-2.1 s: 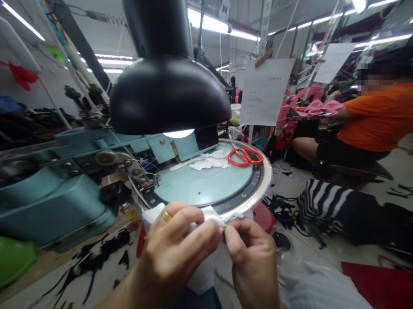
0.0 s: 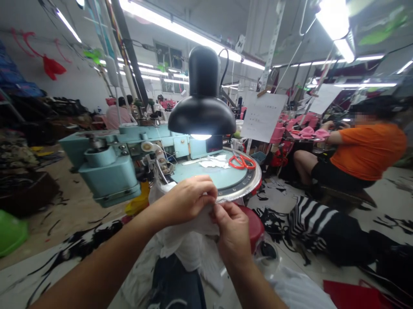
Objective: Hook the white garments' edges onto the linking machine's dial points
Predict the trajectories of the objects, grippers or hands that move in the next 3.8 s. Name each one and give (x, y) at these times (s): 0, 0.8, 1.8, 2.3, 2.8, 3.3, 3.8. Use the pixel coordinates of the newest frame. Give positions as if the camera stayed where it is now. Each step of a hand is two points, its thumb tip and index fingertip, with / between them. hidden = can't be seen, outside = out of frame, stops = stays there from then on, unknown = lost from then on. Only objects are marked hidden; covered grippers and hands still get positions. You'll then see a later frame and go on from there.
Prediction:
large white garment: (187, 240) (188, 242) (171, 214) stops
small white fabric piece: (219, 160) (219, 160) (221, 157) (238, 194) (273, 273) (271, 248) (261, 258)
left hand: (212, 196)/(213, 203) (212, 197)/(213, 202) (200, 240)/(204, 231) unknown
right hand: (216, 205)/(214, 210) (215, 205)/(213, 209) (230, 157)/(232, 159) unknown

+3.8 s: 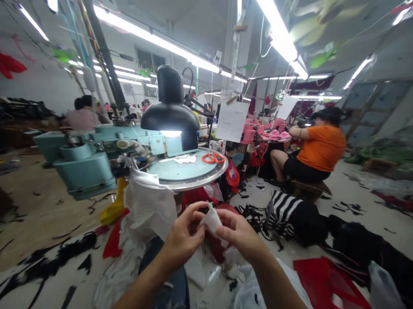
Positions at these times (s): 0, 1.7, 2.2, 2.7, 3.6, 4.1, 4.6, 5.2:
small white fabric piece: (213, 223) hidden (188, 229) (180, 220) (170, 209) (170, 210) (181, 209) (175, 186)

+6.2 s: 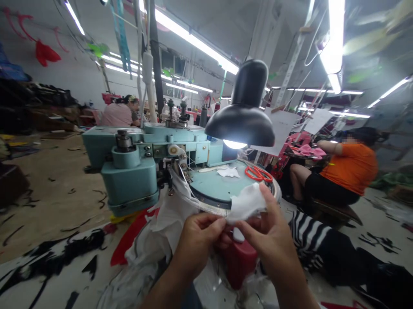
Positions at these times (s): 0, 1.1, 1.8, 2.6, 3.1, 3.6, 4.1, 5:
small white fabric piece: (247, 204) (249, 205) (248, 204) (270, 242) (267, 242) (258, 218) (252, 211) (266, 273)
left hand: (228, 219)/(228, 224) (233, 220)/(228, 223) (231, 219)/(230, 222) (229, 268)/(241, 260) (229, 261)/(242, 254) (233, 227)/(230, 229) (230, 225)/(224, 225) (264, 291)/(254, 287)
right hand: (237, 218)/(261, 187) (241, 216)/(260, 188) (239, 217)/(260, 187) (270, 250)/(288, 231) (268, 251)/(287, 227) (258, 222)/(268, 202) (248, 217)/(269, 184) (263, 294)/(248, 265)

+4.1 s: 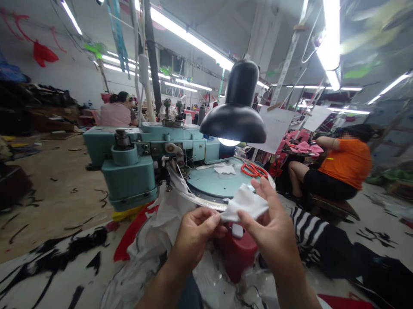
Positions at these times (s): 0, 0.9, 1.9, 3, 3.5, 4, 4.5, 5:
small white fabric piece: (245, 205) (257, 262) outside (252, 264) hidden hidden hidden outside
small white fabric piece: (225, 169) (225, 169) (225, 169) (225, 169) (222, 169) (262, 219) (287, 259) (310, 281)
left hand: (223, 218)/(219, 219) (255, 278)/(246, 276) outside (257, 266)/(239, 266) unknown
right hand: (240, 211)/(261, 180) (254, 280)/(242, 256) outside (278, 282)/(266, 268) (231, 172)/(231, 173) (261, 203)/(261, 203) (297, 239)/(289, 242) (318, 257)/(302, 254)

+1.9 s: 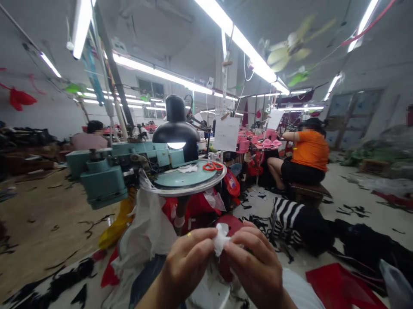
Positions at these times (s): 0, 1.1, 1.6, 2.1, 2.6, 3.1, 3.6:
small white fabric piece: (221, 239) (193, 226) hidden hidden hidden (188, 261) hidden
small white fabric piece: (188, 168) (188, 168) (184, 170) (203, 196) (212, 215) (223, 224) (224, 221)
left hand: (208, 247)/(216, 247) (190, 222)/(188, 233) unknown
right hand: (234, 248)/(224, 248) (213, 236)/(213, 233) (187, 171)/(188, 172) (197, 184)/(200, 185) (206, 196)/(210, 203) (215, 203)/(219, 208) (214, 202)/(218, 208)

